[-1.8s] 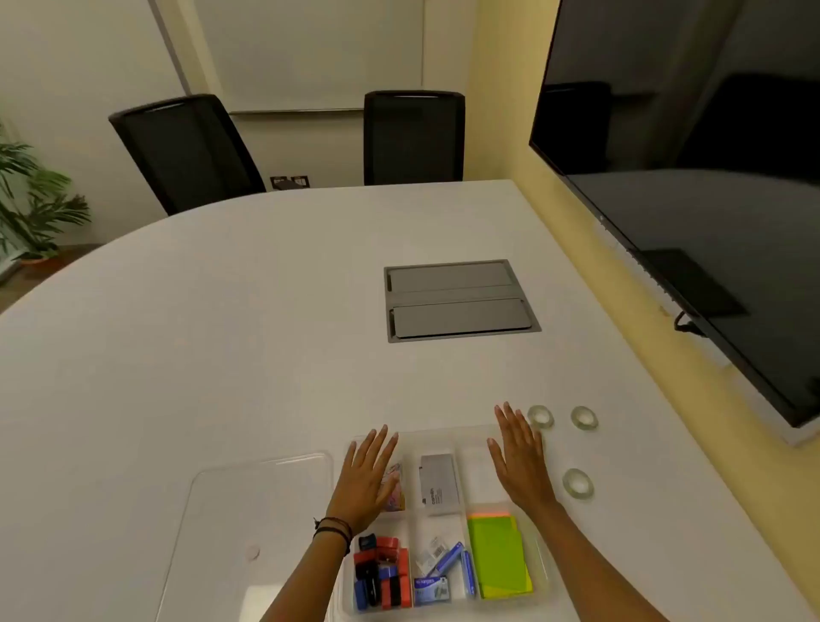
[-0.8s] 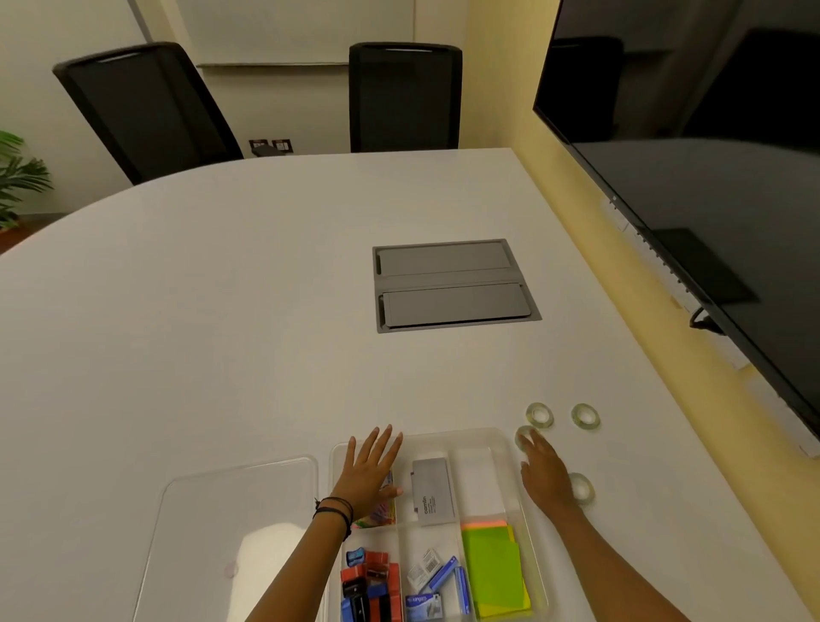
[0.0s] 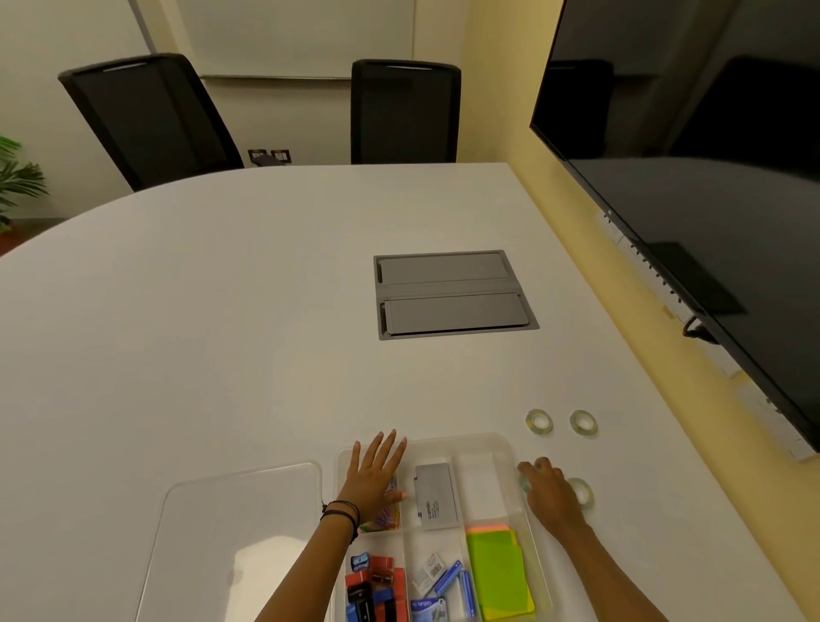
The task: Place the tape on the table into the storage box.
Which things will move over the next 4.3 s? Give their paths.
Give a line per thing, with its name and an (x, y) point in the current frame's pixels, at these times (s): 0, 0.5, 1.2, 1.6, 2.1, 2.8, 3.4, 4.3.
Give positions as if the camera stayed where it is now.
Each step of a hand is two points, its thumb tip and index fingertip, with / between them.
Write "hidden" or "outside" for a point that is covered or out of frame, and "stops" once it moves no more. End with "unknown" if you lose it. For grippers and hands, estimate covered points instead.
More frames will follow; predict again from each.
clear tape roll: (525, 482) (484, 434) (467, 464) stops
clear tape roll: (539, 422) (539, 422) (539, 422) (539, 422) (536, 418) (534, 442) (533, 464) (478, 474)
left hand: (420, 524)/(401, 430) (410, 491)/(405, 442) (411, 504)/(398, 419) (408, 496)/(407, 425) (415, 511)/(398, 441) (413, 498)/(395, 417) (409, 478)/(403, 432) (412, 513)/(394, 414)
right hand: (538, 483)/(523, 462) (480, 443)/(484, 420) (459, 470)/(469, 452) (460, 463)/(468, 450) (527, 421)/(528, 410) (530, 447)/(526, 417) (526, 468)/(526, 454) (475, 481)/(474, 458)

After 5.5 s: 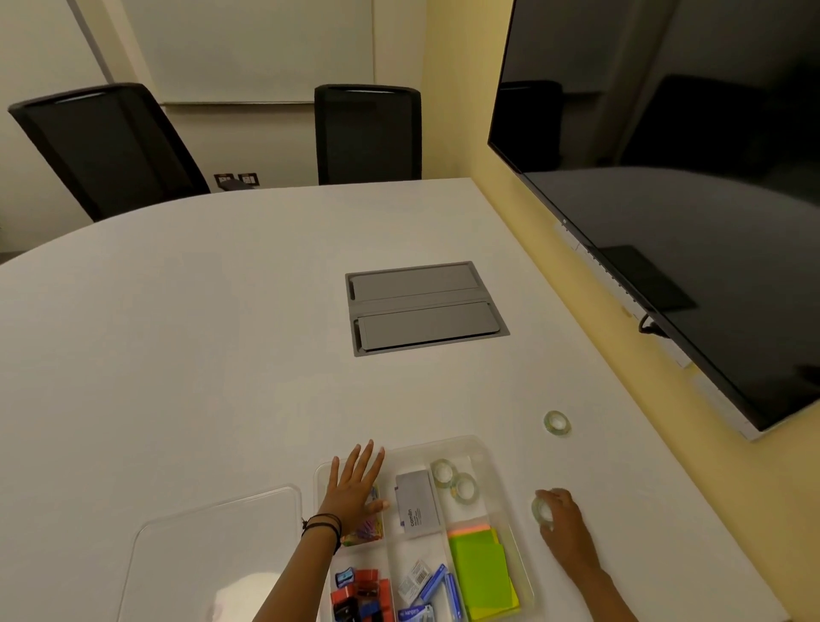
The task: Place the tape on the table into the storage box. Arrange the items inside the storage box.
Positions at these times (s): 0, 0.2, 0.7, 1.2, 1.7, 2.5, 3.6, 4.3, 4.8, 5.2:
clear tape roll: (542, 510) (534, 503) (462, 469) (456, 506) stops
clear tape roll: (556, 422) (556, 422) (556, 422) (556, 422) (539, 414) hidden (457, 463) (439, 478) stops
left hand: (390, 499)/(383, 451) (390, 499)/(383, 452) (389, 499)/(389, 450) (387, 500)/(380, 447) (387, 477)/(373, 454) (395, 522)/(372, 467) (349, 498)/(345, 455) (220, 600)/(217, 570) (215, 621)/(212, 589) (311, 571)/(300, 532)
right hand: (550, 532)/(538, 500) (531, 521)/(532, 493) (460, 481)/(461, 457) (456, 509)/(455, 484) (529, 424)/(531, 410) (532, 455)/(529, 442) (454, 460)/(467, 450) (339, 532)/(317, 520) (320, 554)/(296, 548) (437, 498)/(417, 480)

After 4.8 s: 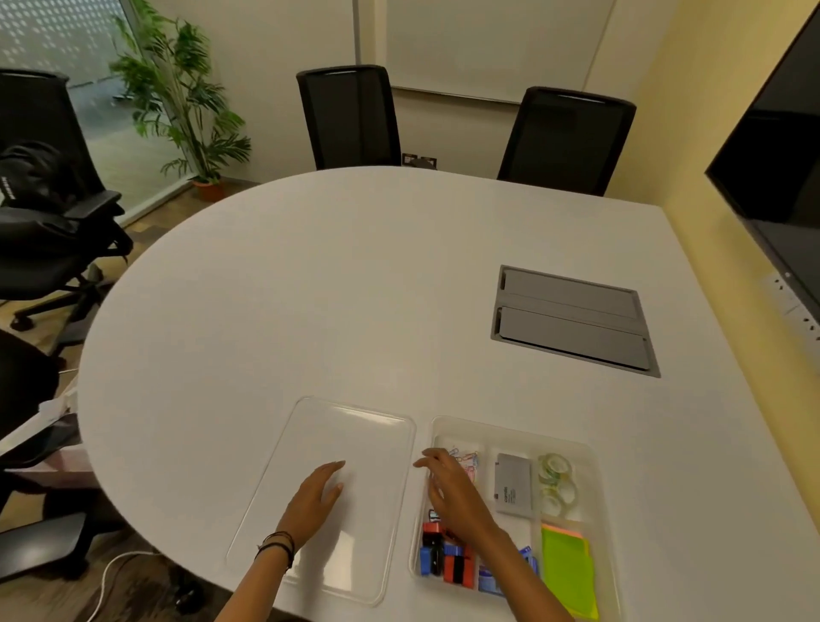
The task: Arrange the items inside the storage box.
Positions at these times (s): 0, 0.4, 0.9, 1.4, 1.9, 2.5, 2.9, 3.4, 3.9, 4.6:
left hand: (340, 484)/(342, 462) (417, 488)/(414, 455) (427, 482)/(422, 465) (424, 475)/(420, 465) (428, 474)/(423, 462) (431, 449)/(425, 437) stops
right hand: (432, 476)/(414, 462) (542, 487)/(528, 463) (564, 499)/(566, 466) (567, 507)/(564, 478) (572, 502)/(567, 491) (572, 487)/(552, 471) (539, 477)/(543, 452) (545, 478)/(540, 457) (558, 478)/(545, 461) (553, 481)/(543, 463)

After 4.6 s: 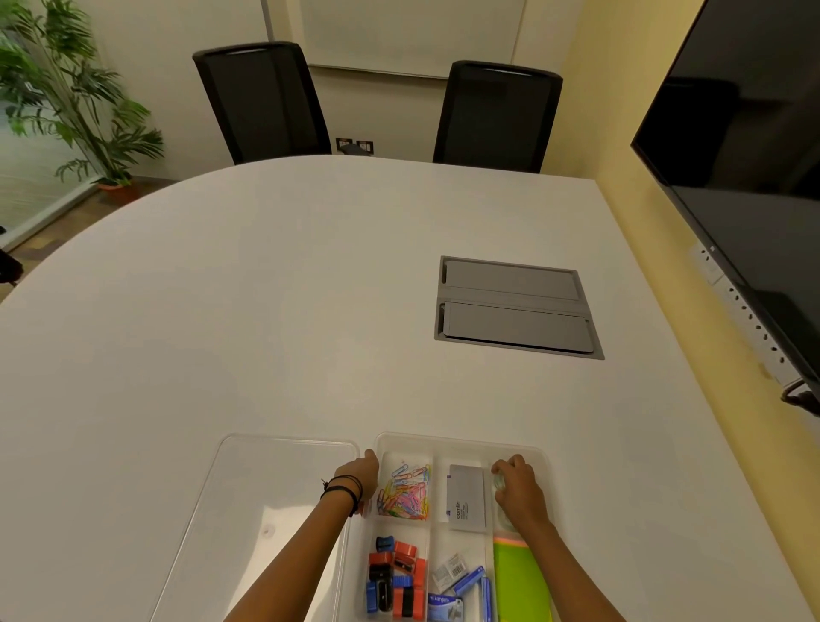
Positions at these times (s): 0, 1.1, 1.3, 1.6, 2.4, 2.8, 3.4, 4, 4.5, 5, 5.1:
right hand: (504, 489)/(494, 470) (512, 508)/(512, 504) (512, 507)/(523, 513) (526, 515)/(522, 517) (510, 506)/(513, 509) (489, 508)/(510, 505) (498, 515)/(509, 502) (500, 521)/(514, 497) (493, 522)/(520, 494) (500, 520)/(517, 502) (499, 520)/(517, 503)

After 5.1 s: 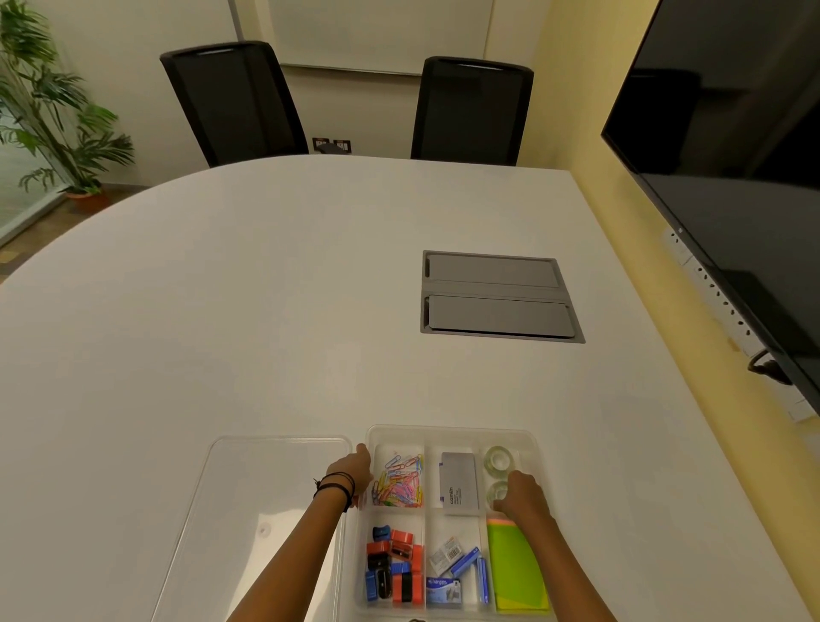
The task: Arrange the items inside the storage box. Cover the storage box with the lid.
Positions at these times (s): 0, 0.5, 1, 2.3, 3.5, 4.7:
left hand: (367, 475)/(360, 456) (372, 471)/(362, 458) (261, 477)/(271, 471) (199, 548)/(174, 538) (196, 545)/(173, 540) (165, 539)/(168, 543)
right hand: (491, 501)/(508, 484) (491, 487)/(509, 472) (380, 505)/(364, 477) (487, 497)/(500, 492) (375, 491)/(373, 463) (320, 562)/(309, 542)

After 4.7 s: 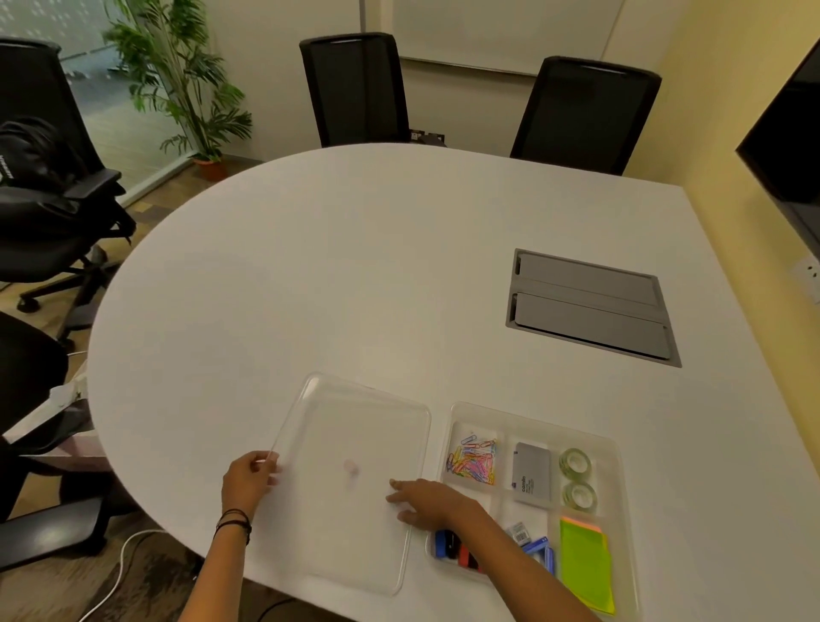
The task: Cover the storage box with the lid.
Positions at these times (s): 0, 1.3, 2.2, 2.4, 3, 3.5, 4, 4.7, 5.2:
clear plastic lid: (348, 476) (540, 423) (532, 499) (529, 498) (527, 499) (528, 502) (527, 504) (532, 496) (532, 496)
left hand: (274, 456)/(273, 461) (514, 486)/(523, 468) (446, 448)/(441, 431) (445, 442)/(442, 428) (459, 403)/(468, 409) (458, 403)/(471, 409) (458, 402)/(464, 409) (487, 465)/(486, 430) (484, 499)/(477, 468)
right hand: (400, 510)/(389, 491) (664, 475)/(639, 456) (634, 564)/(629, 558) (621, 548)/(628, 584) (622, 447)/(607, 457) (608, 442)/(600, 455) (609, 443)/(602, 451) (604, 538)/(622, 501) (598, 549)/(614, 513)

